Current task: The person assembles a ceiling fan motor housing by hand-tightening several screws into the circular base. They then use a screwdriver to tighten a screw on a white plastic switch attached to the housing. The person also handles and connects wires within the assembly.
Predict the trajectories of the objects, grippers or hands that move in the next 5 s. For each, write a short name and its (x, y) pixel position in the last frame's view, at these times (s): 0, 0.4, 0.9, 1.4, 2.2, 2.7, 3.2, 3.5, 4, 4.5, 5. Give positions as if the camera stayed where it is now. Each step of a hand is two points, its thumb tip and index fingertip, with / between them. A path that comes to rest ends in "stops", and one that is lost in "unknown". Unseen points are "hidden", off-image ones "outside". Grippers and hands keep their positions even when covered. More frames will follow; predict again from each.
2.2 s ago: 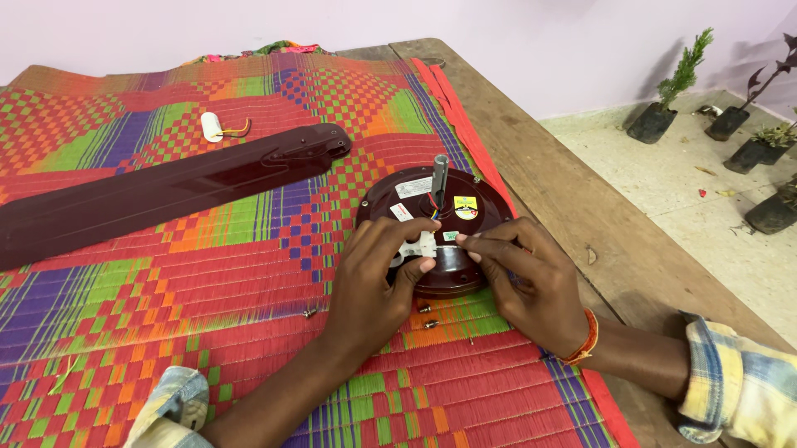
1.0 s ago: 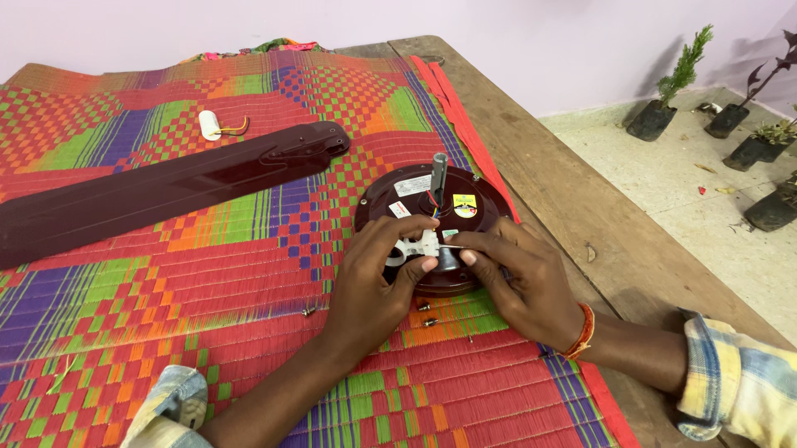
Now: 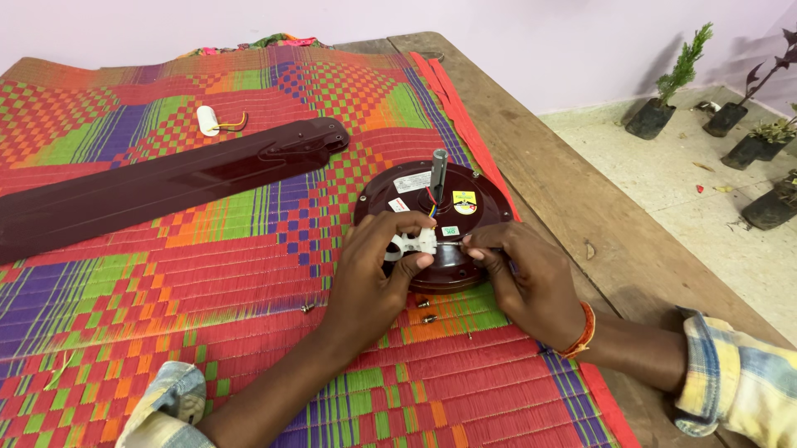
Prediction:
white plastic switch connector with wires: (417, 243) (417, 241) (445, 229) (436, 240) (421, 243) stops
small screwdriver with teal handle: (466, 245) (458, 233) (470, 206) (460, 214) (450, 199) stops
left hand: (433, 256)/(427, 226) (436, 259)/(430, 215) (470, 239)/(462, 199) (460, 231)/(466, 222) (450, 229)/(451, 222) (444, 228)/(450, 220) (442, 227)/(449, 221) (443, 228)/(449, 225) stops
right hand: (476, 250)/(476, 247) (475, 231)/(473, 231) (484, 200)/(473, 193) (485, 214)/(456, 203) (459, 196)/(435, 186) (454, 187)/(442, 173) (450, 190)/(448, 177) (451, 193)/(441, 170) (460, 188)/(443, 176) (452, 194)/(445, 182) (454, 196)/(447, 181)

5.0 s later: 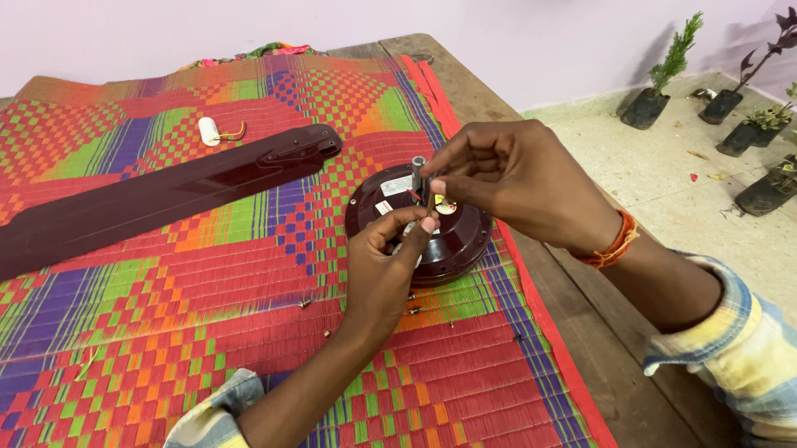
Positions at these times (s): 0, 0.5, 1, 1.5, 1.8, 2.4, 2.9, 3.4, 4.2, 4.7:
left hand: (431, 223)/(438, 220) (432, 222)/(437, 220) (413, 213)/(435, 205) (425, 217)/(438, 212) (427, 219)/(438, 213) (429, 221)/(436, 217) (432, 222)/(437, 217) (422, 218)/(435, 213) (415, 233)/(430, 203) (401, 231)/(425, 190)
right hand: (438, 189)/(431, 176) (436, 185)/(422, 169) (442, 184)/(433, 169) (446, 188)/(422, 171) (422, 183)/(420, 157) (439, 192)/(427, 177) (441, 191)/(428, 172) (435, 188)/(417, 178) (443, 183)/(423, 186) (448, 184)/(427, 184)

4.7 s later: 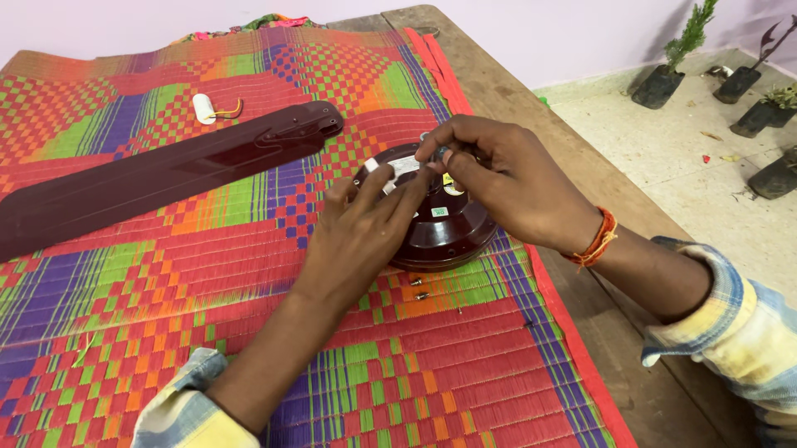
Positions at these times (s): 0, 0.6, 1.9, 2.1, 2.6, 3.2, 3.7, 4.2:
small screwdriver with teal handle: (436, 162) (436, 164) (427, 170) (427, 172) (427, 172) (429, 174) (428, 174) (423, 182)
left hand: (399, 210)/(425, 166) (393, 212)/(420, 165) (410, 198)/(435, 203) (411, 199)/(436, 201) (409, 199)/(434, 198) (407, 199)/(430, 193) (403, 198)/(425, 192) (400, 197)/(422, 197)
right hand: (448, 158)/(427, 159) (444, 161)/(425, 163) (436, 163)/(416, 142) (436, 164)/(414, 147) (436, 164)/(421, 141) (436, 166)/(429, 137) (441, 172)/(427, 149) (441, 188)/(432, 166)

